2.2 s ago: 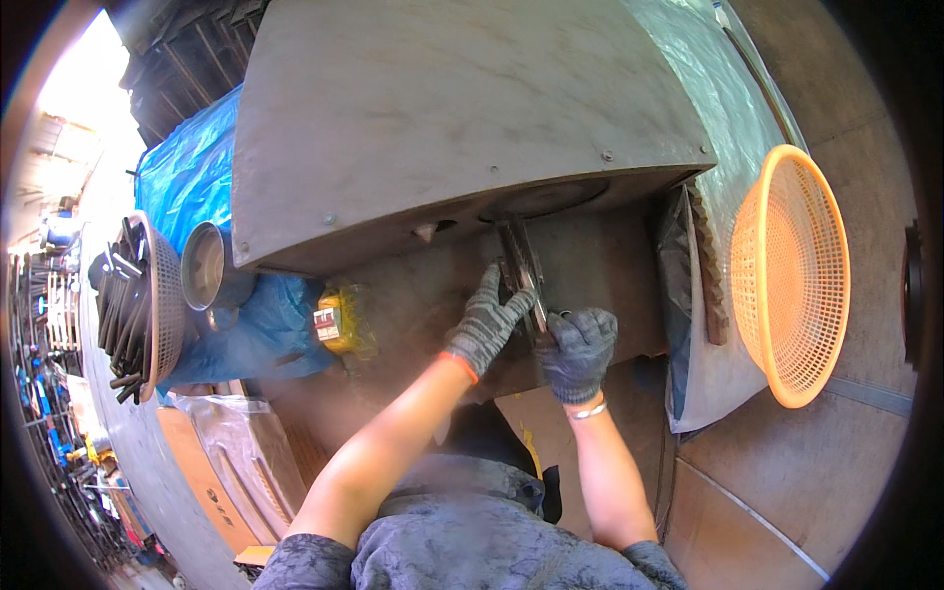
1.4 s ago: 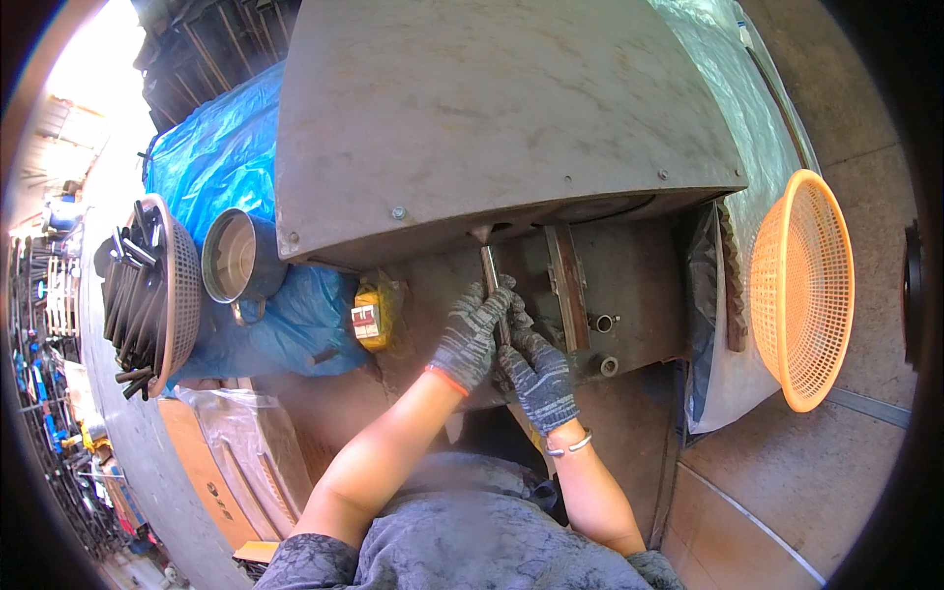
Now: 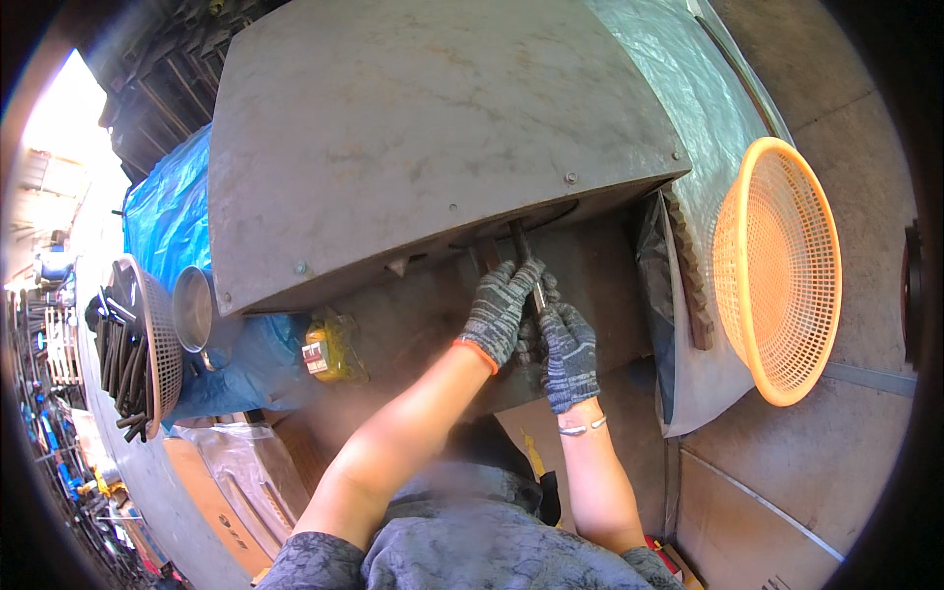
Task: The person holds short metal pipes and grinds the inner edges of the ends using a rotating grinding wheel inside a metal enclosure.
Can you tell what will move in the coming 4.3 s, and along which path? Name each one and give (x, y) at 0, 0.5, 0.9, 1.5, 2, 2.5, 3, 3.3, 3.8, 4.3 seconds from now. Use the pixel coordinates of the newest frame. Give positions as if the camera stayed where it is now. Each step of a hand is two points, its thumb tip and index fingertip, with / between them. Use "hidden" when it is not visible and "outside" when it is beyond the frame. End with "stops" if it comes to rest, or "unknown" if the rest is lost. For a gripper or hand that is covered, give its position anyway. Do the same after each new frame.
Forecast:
short dark metal pipe: (529, 271) (532, 270) (525, 330) (448, 366) (432, 367) (436, 367) (443, 369) (434, 386) (323, 334) (284, 336)
left hand: (535, 265)/(540, 270) (532, 258)/(540, 261) (516, 296)/(522, 276) (432, 342)/(434, 306) (415, 338)/(413, 305) (419, 329)/(416, 300) unknown
right hand: (541, 314)/(534, 310) (536, 309)/(541, 306) (529, 380)/(541, 359) (461, 424)/(469, 390) (449, 414)/(452, 394) (443, 416)/(448, 389) (450, 424)/(436, 397) (450, 427)/(435, 418) (364, 405)/(371, 365) (350, 403)/(344, 375)

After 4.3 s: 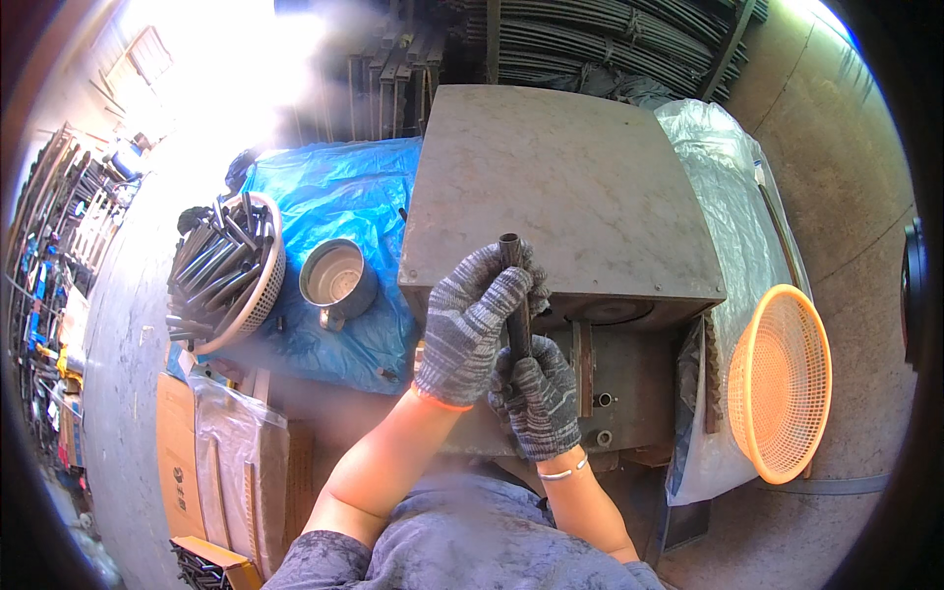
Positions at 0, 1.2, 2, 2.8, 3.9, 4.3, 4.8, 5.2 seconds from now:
short dark metal pipe: (516, 299) (520, 303) (558, 290) (595, 289) (583, 339) (599, 307) (621, 302) (618, 306)
left hand: (519, 276)/(525, 252) (524, 278)/(529, 252) (559, 248)/(581, 225) (606, 251)/(623, 219) (564, 366)/(560, 342) (615, 279)/(611, 247) (643, 271)/(635, 235) (642, 278)/(635, 241)
right hand: (526, 361)/(514, 349) (532, 361)/(509, 359) (577, 360)/(534, 348) (592, 357)/(569, 345) (584, 338)/(581, 320) (582, 358)/(606, 329) (600, 367)/(606, 349) (606, 367)/(593, 354)

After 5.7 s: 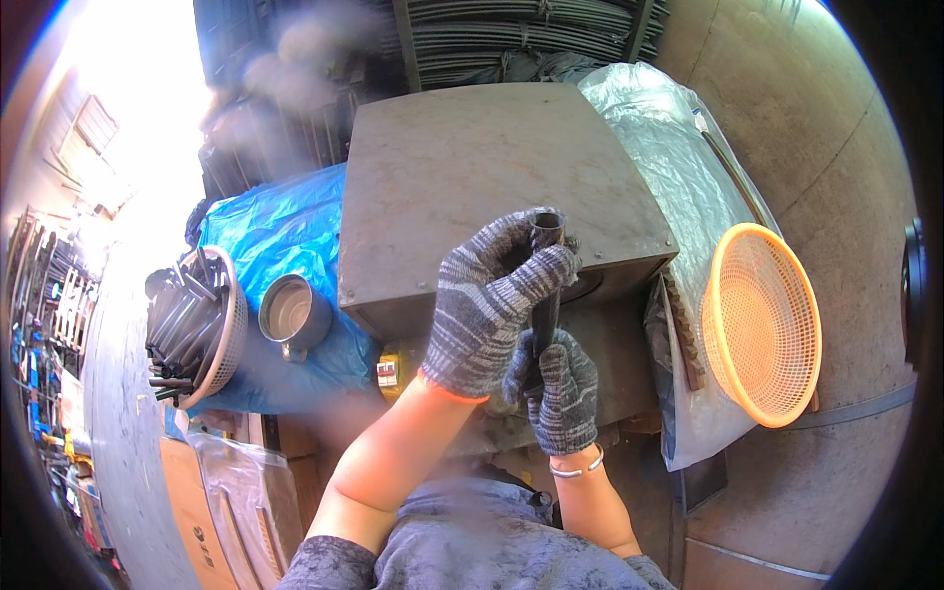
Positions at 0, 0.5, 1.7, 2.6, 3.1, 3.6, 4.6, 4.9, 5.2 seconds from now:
short dark metal pipe: (546, 292) (504, 323) (750, 360) hidden hidden hidden hidden hidden hidden
short dark metal pipe: hidden hidden hidden (204, 270) (233, 307) (270, 325) (563, 385) (546, 348) (542, 351)
left hand: (559, 259)/(554, 223) (504, 282)/(511, 255) (440, 405)/(440, 381) (244, 291)/(226, 281) (244, 351)/(233, 341) (285, 337)/(273, 318) (514, 423)/(519, 394) (546, 363)/(535, 347) (549, 358)/(541, 346)
right hand: (551, 351)/(524, 341) (520, 359)/(498, 359) (766, 377)/(769, 382) (655, 349)/(665, 324) (432, 368)/(430, 335) (332, 382)/(325, 354) (553, 427)/(565, 411) (549, 386)/(561, 364) (551, 391)/(560, 371)

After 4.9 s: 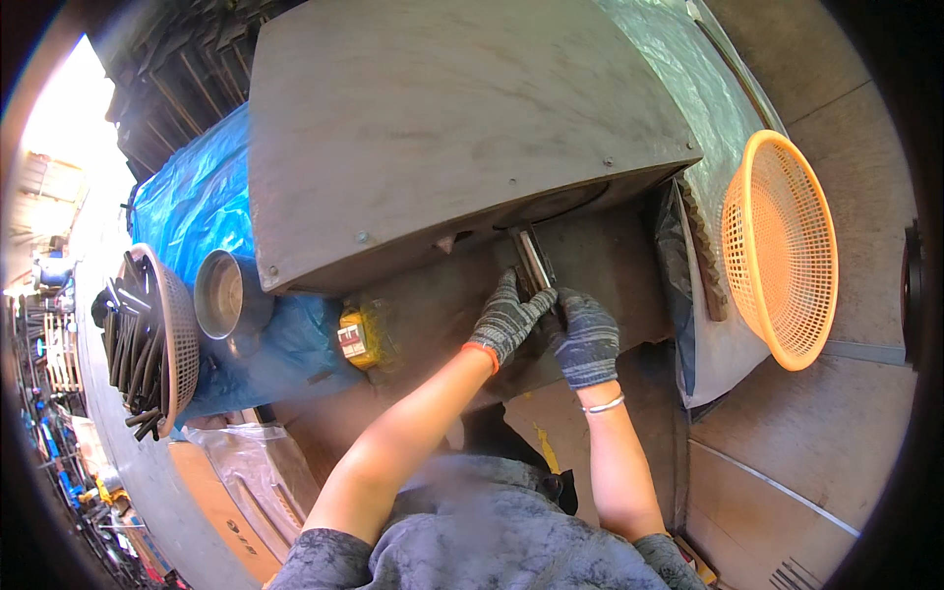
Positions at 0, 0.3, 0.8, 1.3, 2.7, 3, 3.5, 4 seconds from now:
left hand: (542, 292)/(525, 271) (545, 286)/(533, 270) (551, 297)/(538, 271) stops
right hand: (550, 322)/(561, 294) (554, 329)/(561, 304) (560, 326)/(558, 307) stops

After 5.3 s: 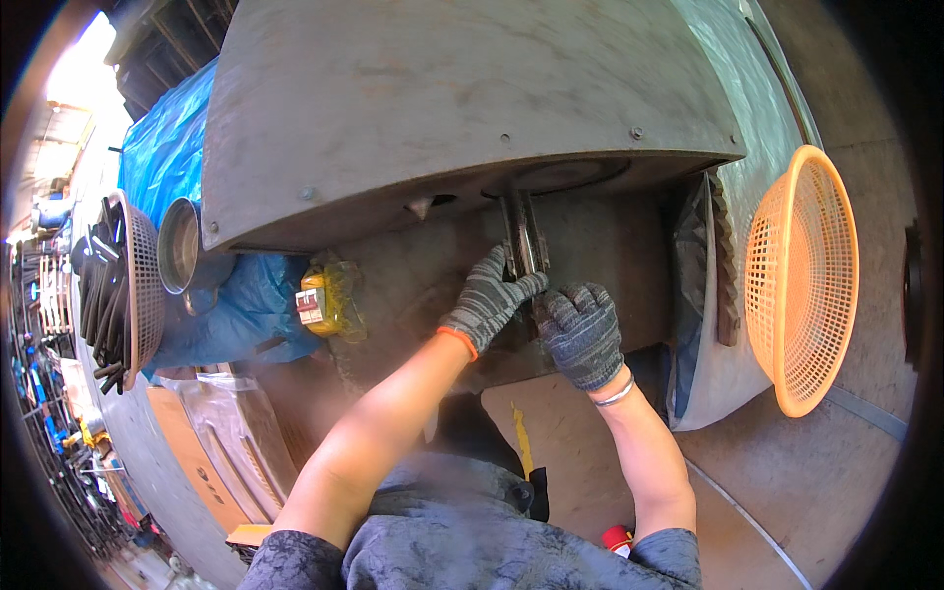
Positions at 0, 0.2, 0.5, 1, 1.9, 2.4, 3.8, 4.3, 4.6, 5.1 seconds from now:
short dark metal pipe: (527, 252) (526, 252) (525, 252) (526, 252) (524, 253) (525, 252) (476, 312) (449, 274) (446, 266) (444, 265)
left hand: (542, 279)/(535, 259) (540, 279)/(533, 258) (540, 277)/(531, 256) (540, 277)/(534, 258) (540, 277)/(534, 255) (537, 277)/(532, 255) (492, 323)/(487, 291) (448, 261)/(463, 255) (443, 250)/(457, 248) (449, 251)/(460, 250)
right hand: (548, 321)/(541, 313) (550, 317)/(545, 305) (548, 320)/(541, 307) (549, 317)/(549, 304) (549, 315)/(549, 303) (545, 310)/(547, 303) (473, 382)/(487, 343) (454, 331)/(465, 293) (448, 322)/(459, 287) (451, 322)/(463, 287)

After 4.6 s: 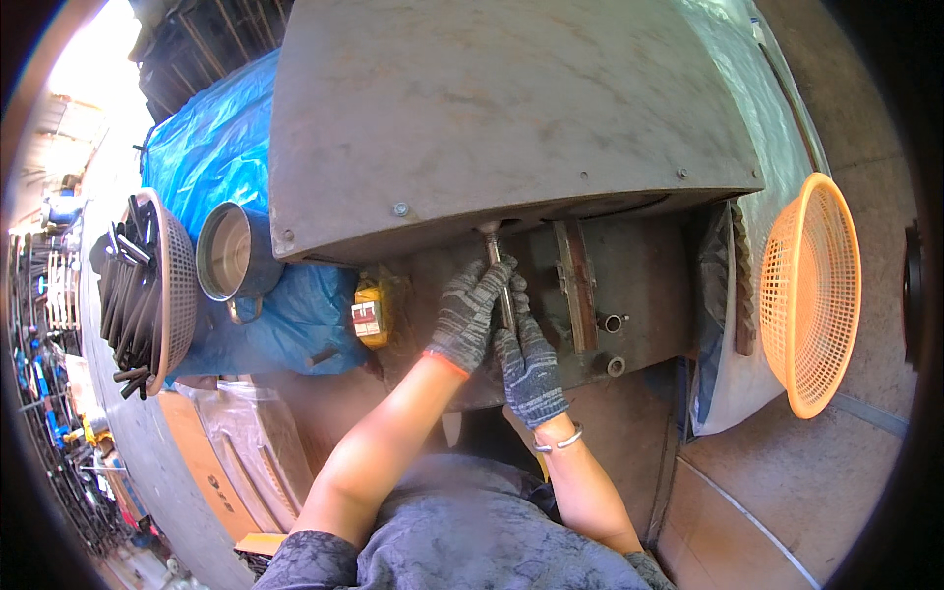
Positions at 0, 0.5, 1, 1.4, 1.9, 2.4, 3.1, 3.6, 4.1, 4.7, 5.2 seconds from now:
short dark metal pipe: (501, 283) (501, 283) (611, 266) (606, 256) (603, 257) (597, 314) (546, 341) (542, 339) (536, 350) (560, 325) (585, 302)
left hand: (502, 269)/(512, 267) (508, 270)/(515, 269) (618, 274)/(623, 271) (612, 252)/(618, 252) (606, 250)/(613, 250) (605, 294)/(609, 273) (555, 311)/(554, 276) (553, 309)/(550, 276) (552, 322)/(552, 290) (561, 352)/(564, 312) (580, 328)/(601, 300)
right hand: (501, 336)/(510, 303) (506, 336)/(516, 303) (610, 322)/(614, 311) (606, 297)/(611, 278) (604, 296)/(610, 275) (582, 368)/(593, 343) (538, 392)/(555, 372) (534, 394)/(542, 374) (535, 394)/(529, 376) (592, 353)/(618, 309) (596, 350)/(610, 340)

